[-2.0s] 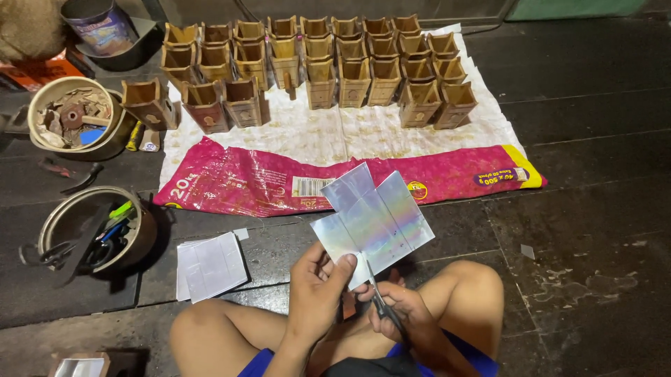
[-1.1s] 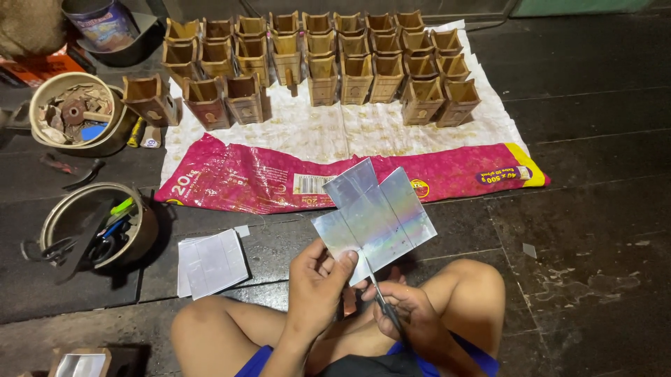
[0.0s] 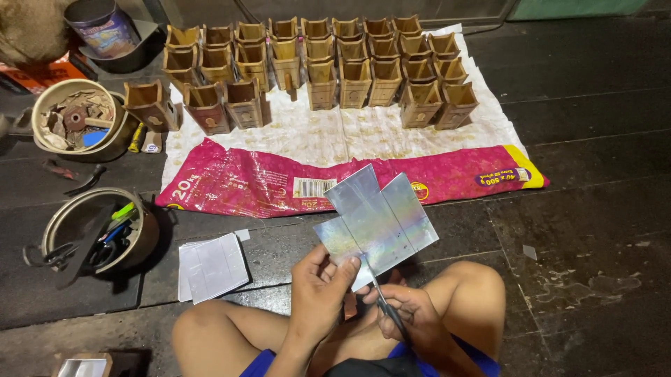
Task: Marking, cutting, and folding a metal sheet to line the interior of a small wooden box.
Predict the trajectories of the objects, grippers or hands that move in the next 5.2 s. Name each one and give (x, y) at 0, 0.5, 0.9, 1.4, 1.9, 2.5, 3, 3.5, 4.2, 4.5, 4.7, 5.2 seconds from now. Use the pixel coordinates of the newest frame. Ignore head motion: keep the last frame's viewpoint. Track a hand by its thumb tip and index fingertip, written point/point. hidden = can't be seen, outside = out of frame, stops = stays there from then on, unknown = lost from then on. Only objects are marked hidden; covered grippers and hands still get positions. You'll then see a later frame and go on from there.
cross-shaped shiny metal sheet: (375, 225) (376, 226) (375, 226) (350, 218) (360, 235) (327, 221) (347, 221) (346, 221) (342, 222) stops
black-handled scissors: (383, 301) (382, 300) (383, 302) (407, 281) (423, 258) (378, 308) (378, 293) (378, 292) (375, 292) (375, 294) stops
left hand: (354, 264)/(355, 248) (355, 265)/(355, 246) (354, 265)/(355, 251) (330, 249)/(330, 243) (352, 264)/(340, 246) (313, 245)/(299, 228) (347, 258)/(321, 235) (346, 258)/(321, 236) (345, 259)/(319, 237) stops
right hand: (382, 319)/(368, 300) (384, 318)/(367, 300) (379, 325)/(367, 302) (426, 306)/(389, 276) (398, 277)/(410, 252) (376, 310)/(363, 305) (377, 310)/(363, 290) (378, 315)/(362, 291) (372, 315)/(362, 294) (369, 321)/(362, 296) stops

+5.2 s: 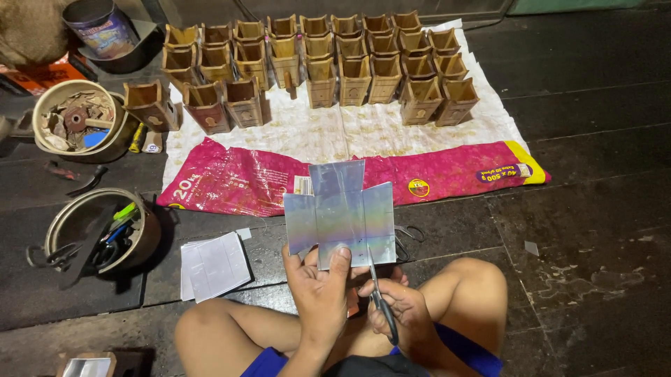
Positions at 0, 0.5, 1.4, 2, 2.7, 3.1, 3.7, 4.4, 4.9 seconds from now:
cross-shaped shiny metal sheet: (339, 217) (342, 219) (342, 220) (341, 221) (370, 225) (355, 209) (364, 211) stops
black-handled scissors: (377, 294) (379, 295) (380, 294) (378, 296) (412, 253) (383, 303) (374, 293) stops
left hand: (345, 256)/(317, 237) (346, 257)/(317, 239) (348, 259)/(319, 241) (350, 267)/(327, 260) (353, 262)/(355, 252) (337, 253)/(341, 246) (343, 251)/(347, 244) stops
right hand: (370, 317)/(363, 297) (374, 313)/(362, 292) (372, 313)/(365, 289) (373, 317)/(359, 298) (390, 264)/(400, 244) (383, 286)/(382, 261) (368, 315)/(357, 291) stops

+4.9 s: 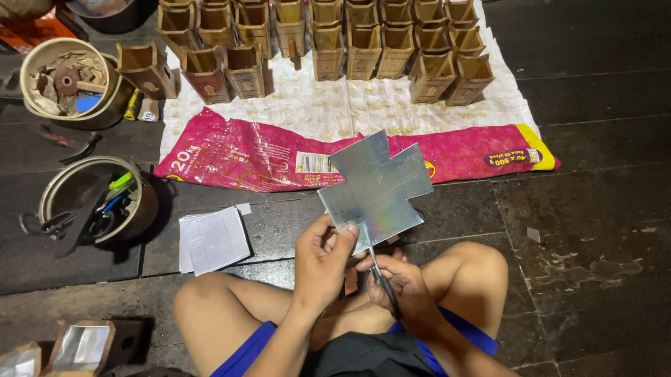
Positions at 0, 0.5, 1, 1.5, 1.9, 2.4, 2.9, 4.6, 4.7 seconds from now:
cross-shaped shiny metal sheet: (375, 193) (373, 189) (377, 190) (377, 189) (378, 192) (343, 185) (344, 197) (296, 197) (291, 206)
black-handled scissors: (377, 274) (378, 272) (380, 270) (380, 269) (380, 271) (395, 252) (398, 233) (394, 223) (394, 223)
left hand: (353, 232)/(357, 224) (352, 230)/(355, 221) (355, 232)/(360, 225) (357, 232)/(361, 225) (355, 234)/(358, 231) (319, 214)/(325, 213) (316, 216)/(318, 216) (301, 228)/(304, 227) (306, 231)/(313, 234)
right hand: (370, 291)/(359, 270) (368, 294)/(362, 272) (374, 288)/(363, 268) (374, 288)/(364, 269) (372, 291)/(366, 272) (392, 267)/(390, 244) (400, 242)/(401, 239) unknown

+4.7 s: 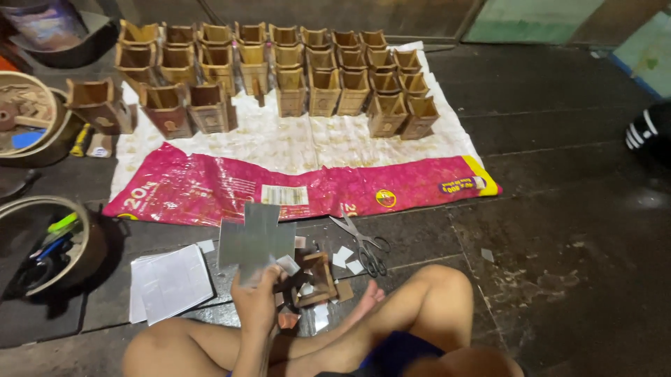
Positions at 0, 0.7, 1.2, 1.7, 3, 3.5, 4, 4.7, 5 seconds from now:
cross-shaped shiny metal sheet: (257, 243) (258, 295) (206, 301) (219, 305) (201, 307) (203, 301) (214, 305) (238, 296) (264, 296)
small wooden box: (312, 279) (312, 279) (300, 289) (285, 283) (284, 273) (278, 262) (292, 258) stops
small flat square wooden block: (344, 290) (344, 290) (344, 290) (344, 290) hidden hidden hidden (361, 275) (290, 292)
left hand: (273, 268)/(280, 270) (265, 319)/(268, 320) (207, 328)/(198, 321) (201, 334)/(214, 324) (187, 335)/(197, 329) (190, 328)/(199, 322) (203, 329)/(207, 324) (232, 318)/(226, 317) (259, 317)/(245, 308)
right hand: (323, 372)/(329, 339) (331, 332)/(319, 332) (320, 293)/(325, 262) (298, 264)/(291, 253) (315, 295)/(320, 285) (282, 248)/(295, 256) (347, 257)/(347, 255) (357, 286)/(352, 271) (293, 319)/(282, 288)

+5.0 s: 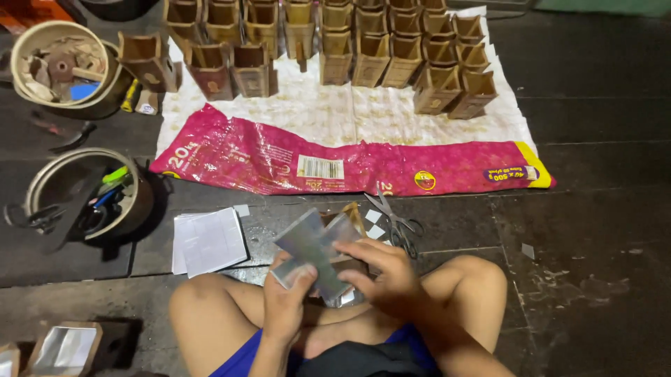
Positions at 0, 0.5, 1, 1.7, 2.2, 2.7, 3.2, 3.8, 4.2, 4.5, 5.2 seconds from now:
cross-shaped shiny metal sheet: (318, 254) (332, 264) (336, 262) (344, 262) (345, 263) (344, 263) (343, 262) (337, 264) (339, 260) (342, 280) (356, 267)
small flat square wooden block: (346, 254) (347, 260) (339, 267) (346, 265) (345, 265) (344, 265) (343, 264) (343, 264) (346, 258) (348, 273) (354, 261)
left hand: (309, 274)/(297, 263) (330, 278)/(329, 262) (327, 275)/(325, 261) (334, 274)/(330, 274) (334, 275)/(332, 272) (333, 273)/(333, 270) (333, 273)/(333, 269) (333, 273)/(328, 282) (334, 276)/(330, 270) (332, 282)/(324, 246) (343, 274)/(332, 245)
right hand: (345, 280)/(338, 249) (331, 272)/(350, 260) (361, 279)/(377, 249) (366, 282)/(365, 250) (366, 281)/(365, 254) (365, 280)/(364, 255) (364, 280)/(365, 259) (358, 274)/(355, 259) (363, 267)/(360, 260) (367, 277)/(358, 254) (376, 276)/(373, 256)

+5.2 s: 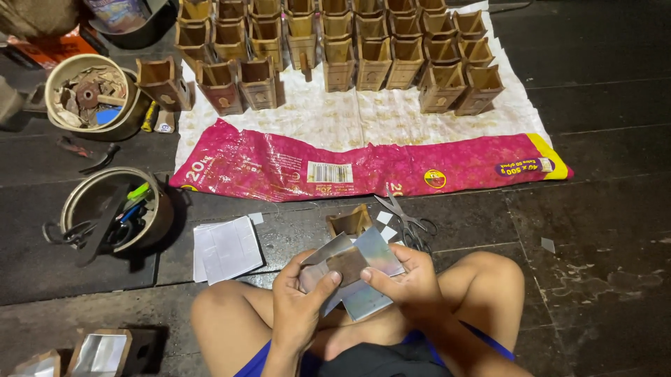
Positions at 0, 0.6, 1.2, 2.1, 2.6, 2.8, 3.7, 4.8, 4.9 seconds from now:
cross-shaped shiny metal sheet: (349, 272) (350, 268) (358, 280) (364, 261) (365, 266) (366, 267) (364, 269) (363, 263) (367, 259)
small flat square wooden block: (347, 266) (348, 262) (359, 270) (362, 259) (365, 260) (366, 261) (364, 263) (359, 254) (362, 249)
left hand: (336, 279)/(324, 252) (340, 281)/(326, 255) (333, 288)/(331, 253) (351, 269)/(333, 254) (358, 273)/(348, 246) (356, 273)/(347, 247) (354, 271)/(348, 251) (350, 269)/(347, 235) (350, 264)/(341, 233)
right hand: (370, 279)/(366, 259) (372, 277)/(366, 260) (376, 273)/(373, 265) (378, 284)/(398, 234) (386, 275)/(388, 252) (387, 277)/(387, 258) (384, 282)/(380, 251) (393, 267)/(393, 229) (386, 274)/(396, 230)

